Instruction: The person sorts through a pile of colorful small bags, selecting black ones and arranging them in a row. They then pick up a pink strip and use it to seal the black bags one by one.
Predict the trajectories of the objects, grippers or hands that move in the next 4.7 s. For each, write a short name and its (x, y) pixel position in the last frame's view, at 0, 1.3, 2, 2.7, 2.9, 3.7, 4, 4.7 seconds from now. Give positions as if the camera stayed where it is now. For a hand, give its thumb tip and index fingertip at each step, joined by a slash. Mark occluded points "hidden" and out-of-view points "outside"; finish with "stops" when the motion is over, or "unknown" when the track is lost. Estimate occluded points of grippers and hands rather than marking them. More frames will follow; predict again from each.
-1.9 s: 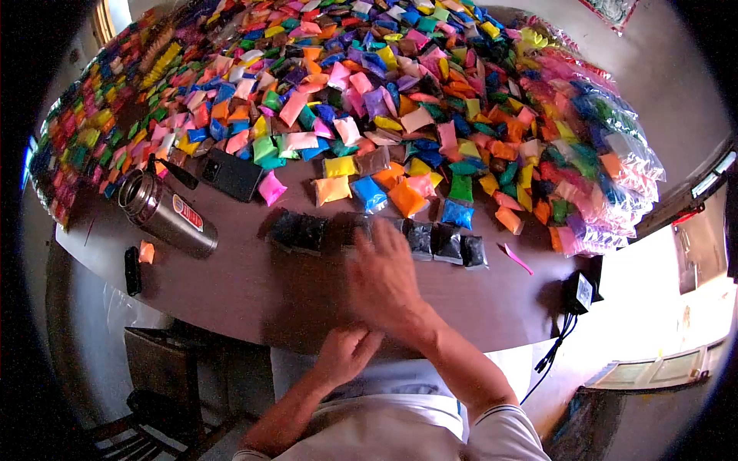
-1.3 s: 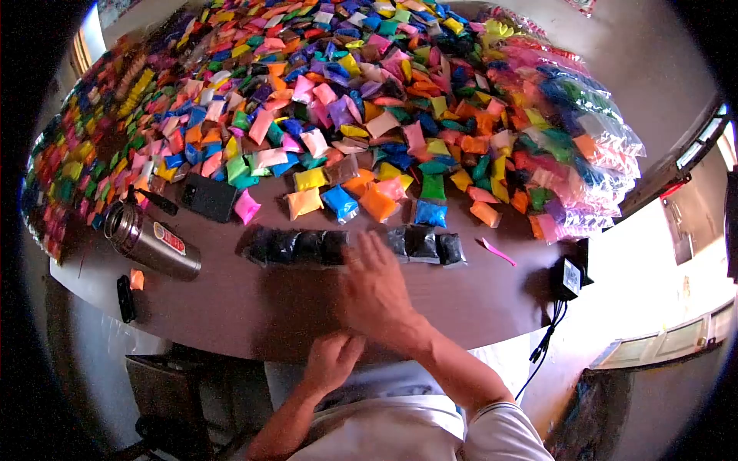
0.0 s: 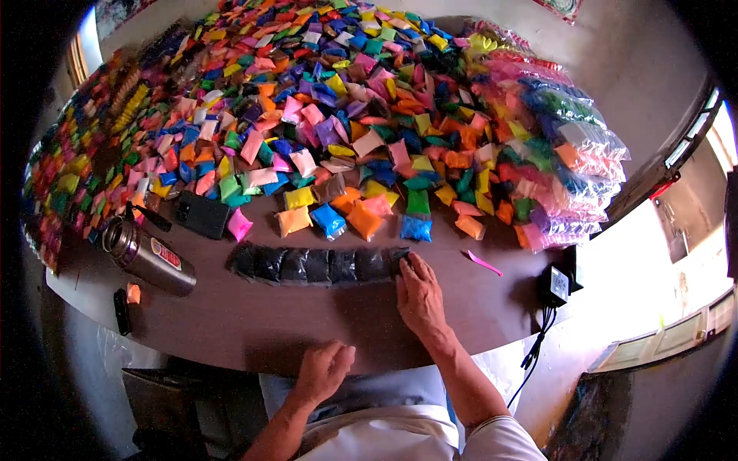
small black bag: hidden hidden (390, 106) (345, 336) (343, 336) (352, 339) (356, 339) (361, 340)
right hand: (403, 280)/(404, 260) (397, 185)/(397, 179) (389, 117)/(393, 111) (357, 346)/(353, 336) (351, 343)/(347, 337) (355, 329)/(348, 336) (349, 342)/(347, 346) (364, 348)/(357, 332)

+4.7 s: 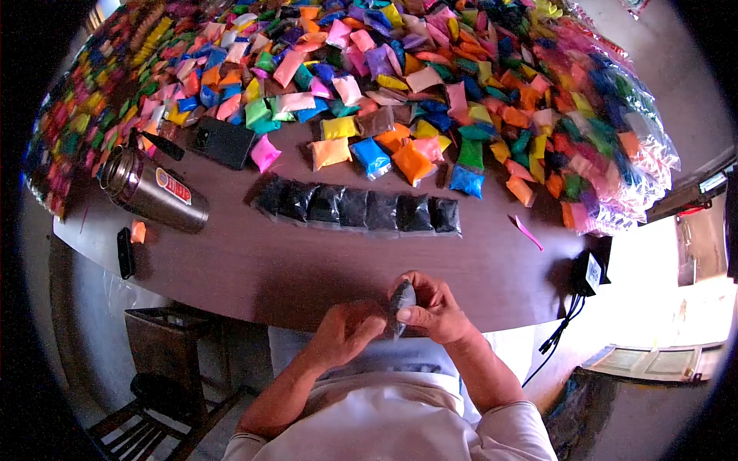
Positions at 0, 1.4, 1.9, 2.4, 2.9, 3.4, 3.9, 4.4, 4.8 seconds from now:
small black bag: (401, 305) (396, 303) (399, 302) (491, 236) (479, 218) (486, 216) (474, 221) stops
right hand: (403, 316)/(394, 294) (393, 299)/(385, 297) (394, 312)/(390, 314) (480, 240)/(480, 236) (477, 221)/(495, 211) (480, 210)/(487, 205) (411, 112)/(412, 107) (365, 91)/(370, 82) (367, 94)/(370, 75)

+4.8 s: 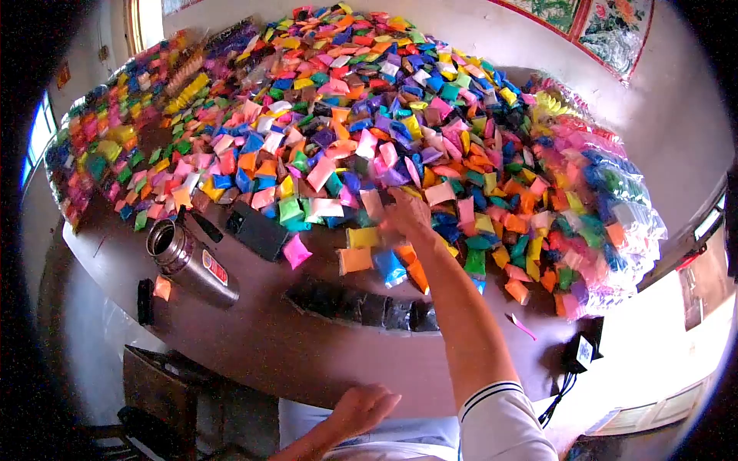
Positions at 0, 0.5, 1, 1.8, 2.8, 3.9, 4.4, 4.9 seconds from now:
small black bag: hidden (409, 195) (426, 328) (405, 385) (415, 387) (400, 404) stops
pink plastic strip: (522, 326) (522, 326) (522, 326) (522, 326) (522, 326) (517, 328) (452, 372) (397, 402)
left hand: (396, 398)/(388, 399) (393, 400)/(389, 401) (398, 400)/(390, 402) (395, 396)/(388, 403) (401, 399)/(391, 406) (393, 410)/(386, 427) (389, 412)/(385, 429) (384, 410)/(380, 430)
right hand: (389, 207)/(392, 189) (410, 204)/(410, 192) (448, 330)/(440, 314) (411, 392)/(402, 386) (408, 390)/(406, 386) (520, 337)/(523, 336) (458, 382)/(457, 379) (405, 406)/(410, 402)

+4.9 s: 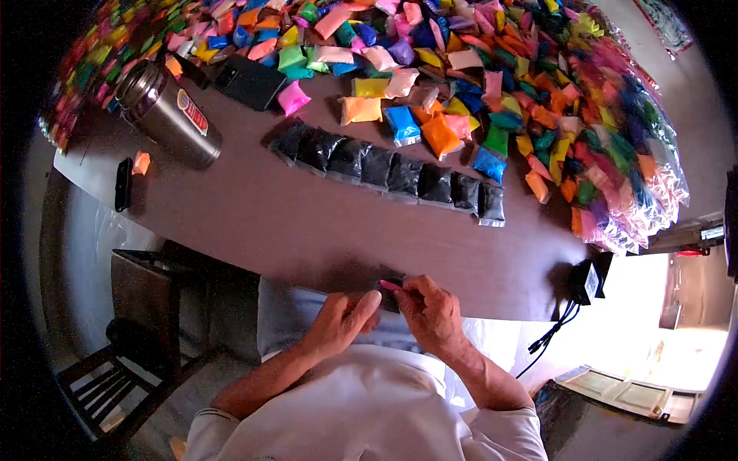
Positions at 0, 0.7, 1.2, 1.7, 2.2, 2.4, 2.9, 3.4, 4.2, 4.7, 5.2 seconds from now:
small black bag: (391, 293) (377, 288) (375, 291) (375, 292) (373, 288) (375, 292) (378, 286) (371, 296) (379, 290) stops
pink plastic strip: (392, 287) (376, 288) (423, 259) (377, 273) (363, 280) (373, 271) (378, 291) (381, 274) (406, 254) (385, 289) (387, 282)
left hand: (376, 295)/(367, 323) (375, 302)/(370, 332) (367, 299)/(362, 331) (371, 300)/(359, 328) (371, 299)/(364, 334) (372, 300)/(367, 333) (367, 297)/(354, 328) (379, 309)/(366, 327) (366, 296)/(371, 333) (384, 299)/(377, 331) (384, 299)/(374, 334)
right hand: (402, 293)/(408, 289) (389, 296)/(395, 294) (430, 267)/(441, 275) (391, 276)/(405, 283) (376, 284)/(395, 290) (388, 273)/(403, 279) (391, 288)/(407, 294) (378, 280)/(393, 270) (409, 272)/(400, 268) (394, 294)/(409, 297) (399, 280)/(414, 285)

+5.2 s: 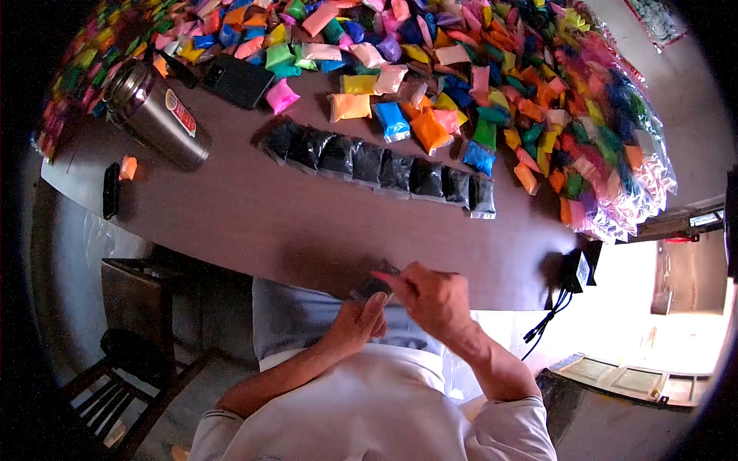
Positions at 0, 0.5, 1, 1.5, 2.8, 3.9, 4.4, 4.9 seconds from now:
small black bag: (367, 164) (367, 164) (367, 164) (367, 164) (367, 164) (353, 159) (344, 162) (344, 162)
small black bag: (397, 172) (397, 172) (397, 172) (397, 172) (397, 172) (397, 172) (396, 172) (372, 170)
small black bag: (428, 180) (428, 180) (428, 180) (428, 180) (428, 180) (428, 180) (427, 175) (403, 178)
small black bag: (376, 286) (382, 282) (375, 286) (456, 258) (508, 202) stops
pink plastic strip: (384, 278) (406, 257) (425, 245) (466, 250) (544, 224) stops
left hand: (380, 295)/(372, 330) (380, 295)/(370, 327) (375, 294)/(365, 324) (428, 306)/(410, 335) (363, 228)/(350, 240) (359, 244)/(350, 242) (369, 229)/(346, 245) (367, 231)/(345, 247)
right hand: (396, 275)/(410, 280) (412, 259)/(424, 264) (432, 251)/(446, 262) (467, 261)/(461, 255) (411, 230)/(402, 204) (350, 198)/(352, 177) (420, 204)/(429, 183) (464, 206)/(477, 188)

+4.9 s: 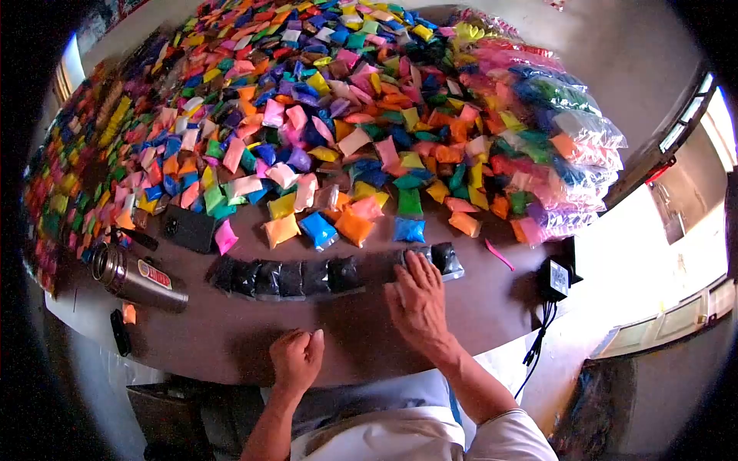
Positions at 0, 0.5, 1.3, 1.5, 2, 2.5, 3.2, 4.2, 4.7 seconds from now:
small black bag: (385, 267) (370, 271) stops
small black bag: (416, 257) (396, 263) (401, 267) stops
small black bag: hidden hidden hidden hidden (255, 136) (309, 153) (386, 308) (385, 319) (386, 321)
left hand: (321, 334)/(308, 351) (318, 335)/(307, 351) (382, 341)/(366, 340) (379, 345)/(370, 341) (365, 333)/(355, 337) (370, 342)/(360, 343) (374, 322)/(364, 323) (374, 332)/(364, 331) (377, 337)/(361, 336)
right hand: (394, 287)/(402, 266) (386, 296)/(392, 274) (434, 274)/(437, 260) (391, 246)/(388, 228) (251, 147)/(251, 141) (312, 163)/(316, 146) (380, 318)/(377, 302) (384, 321)/(377, 319) (390, 316)/(381, 320)

